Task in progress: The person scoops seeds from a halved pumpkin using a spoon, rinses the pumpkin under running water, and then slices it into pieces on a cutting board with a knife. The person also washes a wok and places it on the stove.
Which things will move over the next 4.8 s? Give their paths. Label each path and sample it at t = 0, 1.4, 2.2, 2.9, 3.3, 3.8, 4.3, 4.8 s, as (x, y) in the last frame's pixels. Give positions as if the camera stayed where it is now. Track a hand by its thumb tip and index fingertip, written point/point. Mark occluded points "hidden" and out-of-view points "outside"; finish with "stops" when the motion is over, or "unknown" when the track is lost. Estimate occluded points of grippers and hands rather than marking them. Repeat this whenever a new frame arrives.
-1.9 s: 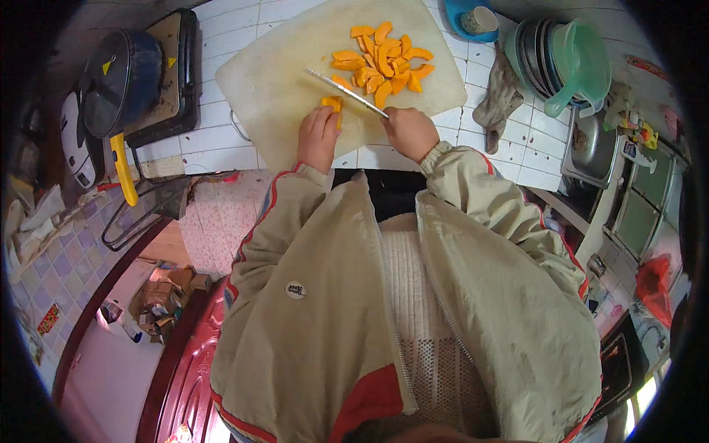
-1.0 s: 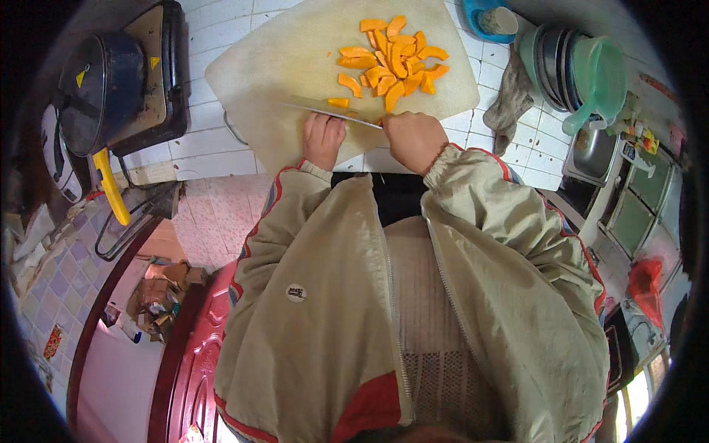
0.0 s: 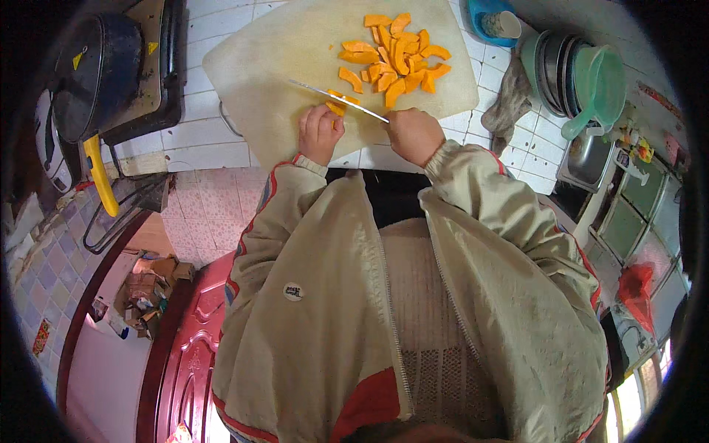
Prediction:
cleaver with wooden handle: (347, 102) (336, 101) (320, 96) (317, 92) (321, 105) (316, 99) (308, 97) (312, 105)
peeled pumpkin chunk: (336, 107) (323, 112) (322, 116) (320, 118) (319, 120) (316, 119) stops
left hand: (337, 117)/(335, 113) (329, 128)/(325, 117) (328, 132)/(320, 119) (326, 131)/(318, 118) (320, 135)/(316, 123) (322, 132)/(312, 124) (318, 133)/(313, 125) (312, 134)/(308, 127)
right hand: (393, 136)/(393, 130) (383, 129)/(385, 126) (355, 132)/(366, 130) (345, 129)/(361, 127) (353, 141)/(367, 137) (350, 139)/(362, 135) (335, 136)/(347, 132) (345, 144)/(357, 138)

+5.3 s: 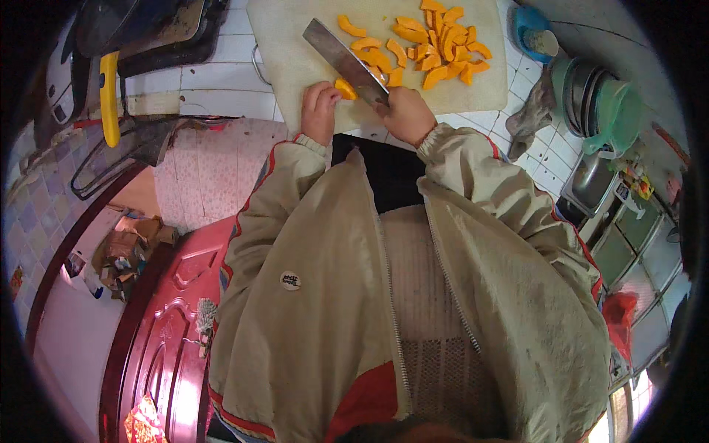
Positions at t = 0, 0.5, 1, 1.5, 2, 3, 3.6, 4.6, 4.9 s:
cleaver with wooden handle: (348, 64) (335, 68) (393, 61) (451, 104) (496, 90) (484, 63) (487, 75) stops
pile of pumpkin slices: (442, 43) (442, 43) (442, 43) (438, 44) (427, 43) (402, 41) (419, 52) stops
left hand: (337, 99)/(337, 93) (340, 98)/(338, 93) (359, 79)/(357, 70) (401, 82)/(403, 54) (380, 43)/(364, 17) (413, 89)/(417, 82) (491, 178)/(492, 172) (522, 306)/(521, 305) (521, 323)/(519, 322)
right hand: (373, 109)/(385, 108) (362, 112)/(374, 110) (430, 103)/(424, 80) (462, 122)/(462, 94) (483, 108)/(488, 99) (461, 97)/(463, 89) (498, 262)/(486, 254) (504, 333)/(504, 324) (516, 324)/(515, 322)

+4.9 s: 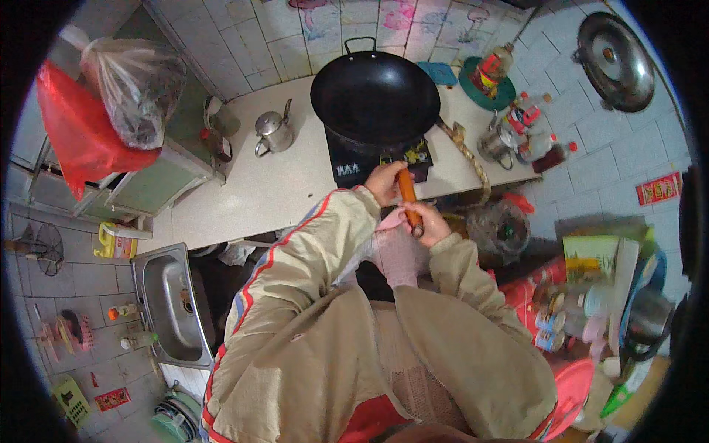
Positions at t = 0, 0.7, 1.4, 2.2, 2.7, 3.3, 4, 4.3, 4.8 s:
black wok with orange handle: (376, 100) (295, 202) (177, 353) (165, 345) (183, 323) (193, 310) (197, 306) (197, 303) (190, 305)
brown scouring pad: (185, 297) (185, 297) (173, 290) (160, 281) (176, 317) (178, 315) (202, 333) (204, 303) (188, 274)
white tap knob: (124, 344) (124, 344) (124, 344) (124, 344) (127, 337) (135, 323) stops
left hand: (404, 163)/(406, 168) (382, 222)/(388, 230) (194, 366)/(196, 372) (190, 370)/(193, 370) (217, 341)/(218, 342) (221, 332)/(224, 332) (222, 330)/(226, 332) (222, 329)/(226, 330) (212, 332)/(215, 338)
right hand: (406, 203)/(404, 205) (418, 281)/(420, 273) (191, 300)/(205, 306) (160, 280)/(160, 279) (133, 334)/(125, 327) (172, 307)/(165, 307) (201, 324)/(200, 325) (199, 310)/(199, 310) (184, 274)/(185, 273)

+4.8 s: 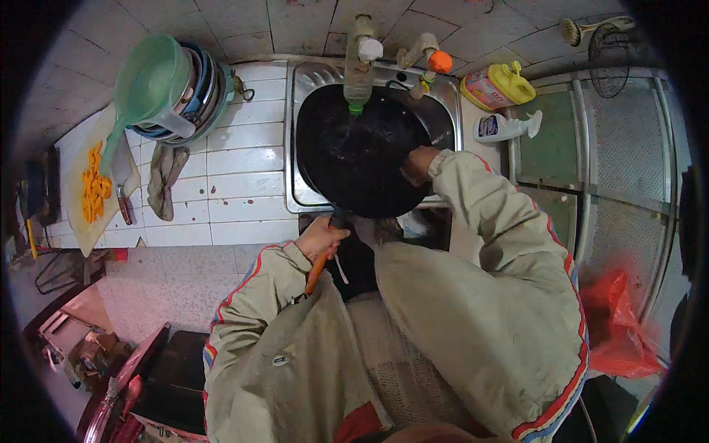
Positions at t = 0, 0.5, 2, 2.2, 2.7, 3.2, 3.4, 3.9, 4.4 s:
black wok with orange handle: (364, 151) (418, 186) (465, 370) (478, 387) (492, 388) stops
brown scouring pad: (411, 171) (392, 131) (392, 131) (392, 131) hidden hidden hidden hidden hidden
white tap knob: (370, 49) (364, 47) (464, 439) hidden hidden hidden hidden hidden hidden
left hand: (350, 232)/(340, 235) (396, 241)/(391, 243) (426, 395)/(422, 397) (430, 414)/(428, 413) (452, 405)/(451, 401) (457, 392)/(453, 387) (499, 349)/(500, 351) (485, 345)/(485, 343) (460, 339)/(456, 344)
right hand: (414, 168)/(411, 162) (372, 57)/(365, 48) (392, 424)/(392, 420) (398, 429)/(397, 425) (431, 410)/(429, 408) (424, 401)/(421, 398) (424, 408)/(423, 404) outside/(367, 440) (289, 431)/(290, 428)

